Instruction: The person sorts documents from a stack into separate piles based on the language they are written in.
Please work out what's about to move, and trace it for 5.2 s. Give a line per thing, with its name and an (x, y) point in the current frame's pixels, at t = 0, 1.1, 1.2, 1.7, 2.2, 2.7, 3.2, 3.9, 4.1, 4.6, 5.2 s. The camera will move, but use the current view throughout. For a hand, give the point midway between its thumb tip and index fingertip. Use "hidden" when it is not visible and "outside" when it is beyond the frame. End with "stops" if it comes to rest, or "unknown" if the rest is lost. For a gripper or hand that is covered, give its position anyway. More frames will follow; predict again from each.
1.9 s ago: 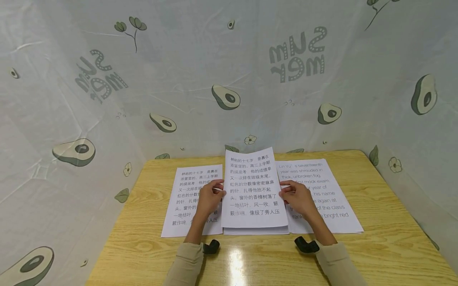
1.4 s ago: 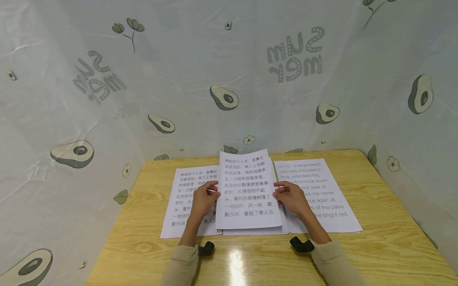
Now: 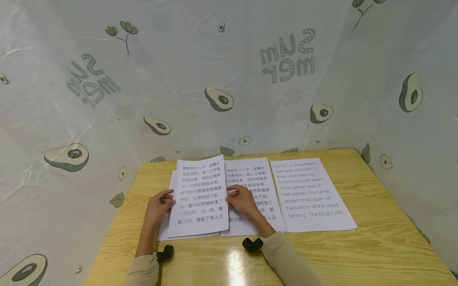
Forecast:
white sheet with Chinese text: (200, 197) (190, 199) stops
white sheet with Chinese text: (252, 192) (252, 192) (252, 192) (252, 192) (252, 192) (252, 192) (252, 192) (252, 192) (252, 192) (241, 194) (240, 195)
left hand: (178, 196) (169, 198) (169, 198) (168, 198) (171, 194) (205, 188) (223, 187) (226, 188) stops
right hand: (230, 194) (220, 197) (220, 198) (220, 197) (232, 194) (258, 189) (279, 189) stops

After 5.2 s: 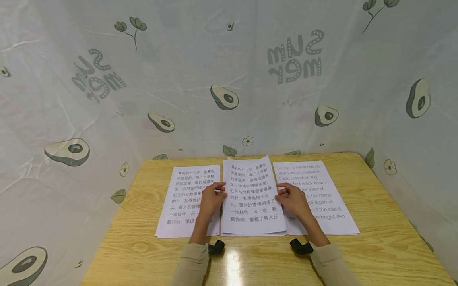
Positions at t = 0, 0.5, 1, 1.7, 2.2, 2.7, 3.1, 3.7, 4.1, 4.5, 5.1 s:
white sheet with Chinese text: (251, 195) (251, 191) (248, 191) (221, 195) (207, 197) (194, 198) stops
left hand: (231, 189) (228, 186) (224, 186) (199, 189) (184, 191) (173, 194) (170, 193) (171, 194) (170, 192) (174, 188) (206, 184)
right hand: (281, 191) (282, 189) (278, 188) (253, 191) (237, 193) (225, 196) (222, 193) (222, 193) (221, 193) (229, 193) (264, 189)

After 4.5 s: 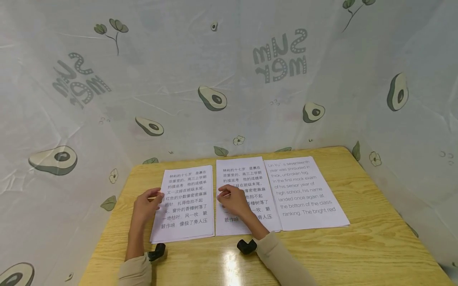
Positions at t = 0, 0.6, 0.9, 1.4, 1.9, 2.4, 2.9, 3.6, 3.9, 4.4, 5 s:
white sheet with Chinese text: (245, 194) (245, 194) (245, 194) (245, 194) (245, 194) (245, 194) (240, 196) (240, 195) (240, 193) (238, 190) (213, 197)
left hand: (166, 192) (198, 186) (211, 185) (220, 185) (222, 188) (223, 190) (223, 188) (222, 189) (222, 188) (216, 188) (194, 192)
right hand: (223, 194) (257, 188) (271, 184) (275, 184) (275, 187) (274, 189) (272, 189) (272, 186) (273, 185) (269, 184) (247, 190)

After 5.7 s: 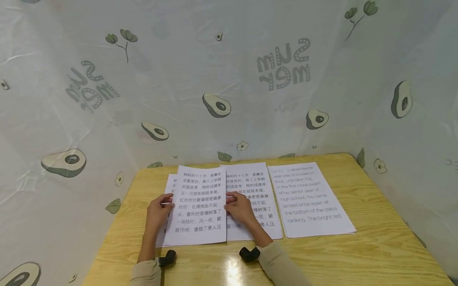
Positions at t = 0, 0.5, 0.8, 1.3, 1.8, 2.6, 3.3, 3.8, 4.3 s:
white sheet with Chinese text: (198, 204) (189, 204) stops
left hand: (177, 199) (168, 199) (167, 200) (168, 201) (168, 201) (176, 195) (210, 190) (224, 190) (225, 191)
right hand: (229, 200) (220, 200) (219, 199) (219, 200) (218, 201) (232, 197) (267, 191) (280, 191) (279, 192)

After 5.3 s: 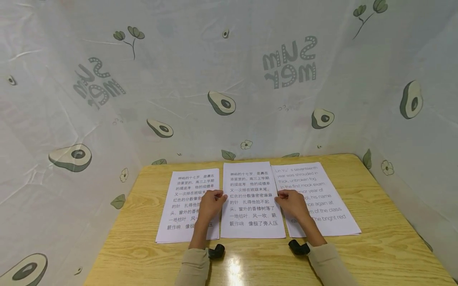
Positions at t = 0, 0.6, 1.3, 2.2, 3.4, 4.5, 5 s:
white sheet with Chinese text: (250, 198) (250, 199) (250, 198) (250, 194) (214, 199) (192, 201) (191, 201)
left hand: (229, 194) (230, 194) (230, 193) (226, 191) (192, 195) (171, 197) (171, 197)
right hand: (281, 195) (280, 196) (279, 192) (279, 190) (244, 194) (222, 196) (221, 196)

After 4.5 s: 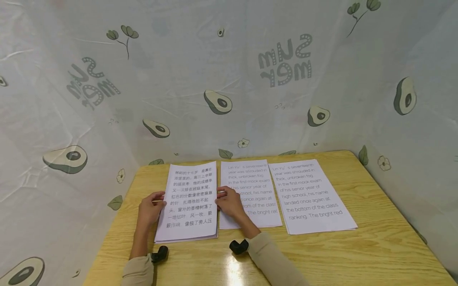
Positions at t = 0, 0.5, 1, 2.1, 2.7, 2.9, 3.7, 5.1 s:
left hand: (169, 197) (169, 197) (169, 198) (200, 189) (225, 188) stops
right hand: (220, 195) (219, 195) (220, 196) (261, 190) (279, 188) (279, 189) (278, 191) (277, 188)

